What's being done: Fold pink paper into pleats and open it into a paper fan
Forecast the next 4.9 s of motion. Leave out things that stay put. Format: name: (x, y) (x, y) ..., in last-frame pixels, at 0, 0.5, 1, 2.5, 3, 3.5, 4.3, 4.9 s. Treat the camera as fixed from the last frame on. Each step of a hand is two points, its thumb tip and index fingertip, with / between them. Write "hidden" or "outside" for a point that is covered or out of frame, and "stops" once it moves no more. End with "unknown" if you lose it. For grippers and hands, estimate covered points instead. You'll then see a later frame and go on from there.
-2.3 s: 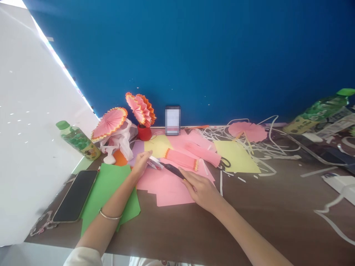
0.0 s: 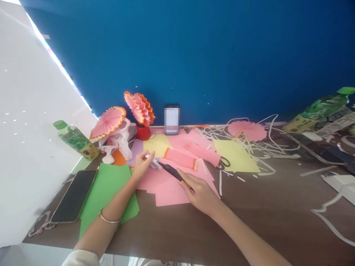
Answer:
black utility knife: (175, 174) (174, 173) (174, 172) (173, 173) (173, 173) (174, 173) (183, 167) (180, 169)
right hand: (193, 180)/(187, 166) (193, 180)/(186, 166) (193, 179)/(187, 166) (192, 180)/(186, 166) (192, 181)/(185, 166) (192, 181)/(186, 166) (197, 171)/(194, 159) (194, 174)/(191, 162)

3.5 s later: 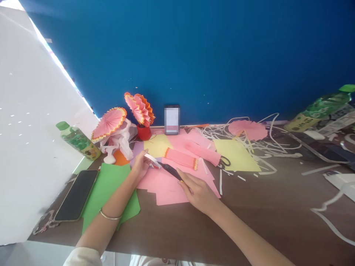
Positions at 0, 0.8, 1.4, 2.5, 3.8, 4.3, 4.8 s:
white tape roll: (153, 160) (154, 159) (156, 158) (157, 158) (154, 153) (168, 166) (178, 169)
black utility knife: (174, 172) (183, 167) (180, 169) (180, 169) (212, 148) (245, 162) (245, 162)
right hand: (192, 180)/(186, 166) (197, 170)/(194, 158) (195, 173)/(191, 161) (195, 173)/(191, 161) (224, 155)/(227, 143) (209, 164)/(205, 157) (198, 164)/(193, 166)

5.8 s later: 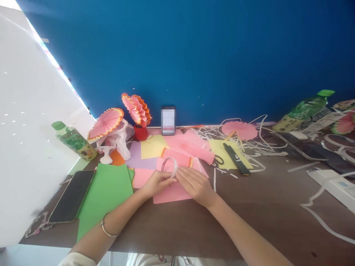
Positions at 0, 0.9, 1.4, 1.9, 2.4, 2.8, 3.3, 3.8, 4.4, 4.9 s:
white tape roll: (169, 168) (172, 167) (174, 167) (174, 168) (173, 165) (167, 158) (158, 160) (161, 163) (157, 154) (156, 155)
left hand: (187, 177)/(178, 183) (187, 176)/(178, 182) (187, 176)/(187, 182) (188, 179)/(191, 180) (182, 176)/(189, 175) (177, 170)/(180, 160) (175, 164)/(179, 160) (178, 170)/(182, 168) (168, 163)/(174, 160) (169, 160)/(165, 146)
right hand: (191, 174)/(187, 173) (191, 174)/(188, 173) (201, 166)/(197, 166) (208, 161)/(205, 160) (211, 158)/(209, 158) (211, 160)/(209, 160) (194, 177)/(189, 177) (190, 171)/(189, 168) (187, 172)/(189, 176) (187, 173)/(189, 177)

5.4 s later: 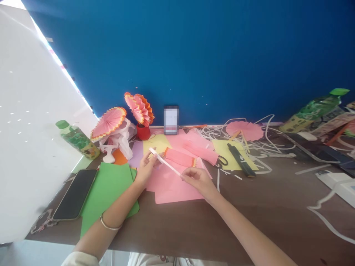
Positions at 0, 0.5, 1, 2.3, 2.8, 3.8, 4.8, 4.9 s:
white tape roll: (156, 154) (157, 149) (153, 153) (147, 148) (149, 149) (150, 155) (164, 160) (161, 159)
left hand: (166, 152)/(165, 145) (169, 155)/(169, 147) (159, 148)/(161, 146) (160, 148)/(159, 146) (157, 148)/(152, 143) (166, 158)/(165, 161) (179, 169)/(183, 167) (178, 167)/(180, 165)
right hand: (191, 173)/(192, 176) (192, 173)/(194, 176) (191, 175)/(193, 178) (199, 164)/(195, 163) (199, 165)/(194, 166) (205, 162)/(200, 163) (211, 185)/(198, 177) (217, 179)/(204, 174)

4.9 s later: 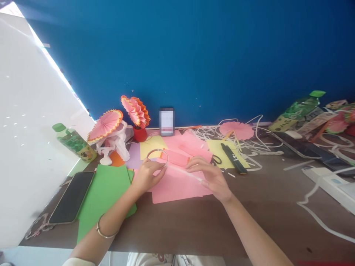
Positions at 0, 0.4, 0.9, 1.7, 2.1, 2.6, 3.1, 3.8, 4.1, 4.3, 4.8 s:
white tape roll: (158, 159) (160, 160) (163, 163) (138, 154) stops
pleated pink paper with orange edges: (176, 157) (176, 157) (176, 157) (175, 158) (168, 152) (179, 156) (184, 163) stops
white tape strip: hidden hidden hidden (202, 166) (201, 166) (195, 160) (187, 164) stops
left hand: (174, 167)/(176, 164) (176, 171)/(180, 168) (180, 175)/(185, 172) (175, 159)/(178, 144) (178, 154)/(179, 155) (190, 171)/(192, 163) (192, 178)/(197, 171) (194, 182)/(197, 173) (194, 183)/(196, 173) (193, 179)/(196, 176) (193, 175)/(197, 173)
right hand: (210, 176)/(199, 172) (195, 169)/(193, 167) (190, 173)/(185, 174) (212, 156)/(214, 150) (214, 155)/(217, 146) (206, 157)/(209, 146) (200, 156)/(205, 148) stops

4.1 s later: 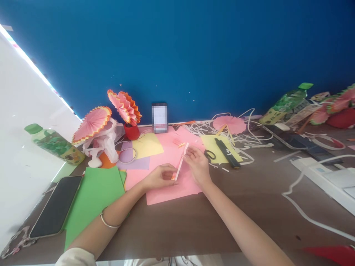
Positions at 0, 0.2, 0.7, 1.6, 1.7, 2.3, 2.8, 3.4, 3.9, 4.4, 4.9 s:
pleated pink paper with orange edges: (179, 162) (180, 162) (179, 161) (179, 161) (179, 161) (179, 162) (179, 162) (179, 163) (180, 166) (182, 167) (171, 175)
white tape strip: (181, 162) (181, 163) (181, 161) (180, 161) (180, 161) (180, 162) (180, 162) (179, 163) (180, 166) (182, 168) (172, 176)
left hand: (188, 182)/(191, 171) (188, 177)/(191, 174) (187, 173)/(191, 171) (187, 177)/(187, 169) (187, 177)/(189, 170) (188, 178)/(193, 167) (186, 179)/(192, 164) (187, 181)/(191, 162) (187, 182)/(193, 165) (188, 184)/(195, 168) (188, 168)/(189, 167)
right hand: (193, 154)/(198, 144) (194, 153)/(199, 144) (195, 153)/(199, 144) (192, 154)/(197, 144) (193, 154)/(197, 144) (192, 154)/(197, 145) (192, 154)/(197, 146) (193, 154)/(199, 145) (195, 152)/(199, 144) (201, 149)/(204, 148) (193, 155)/(200, 155)

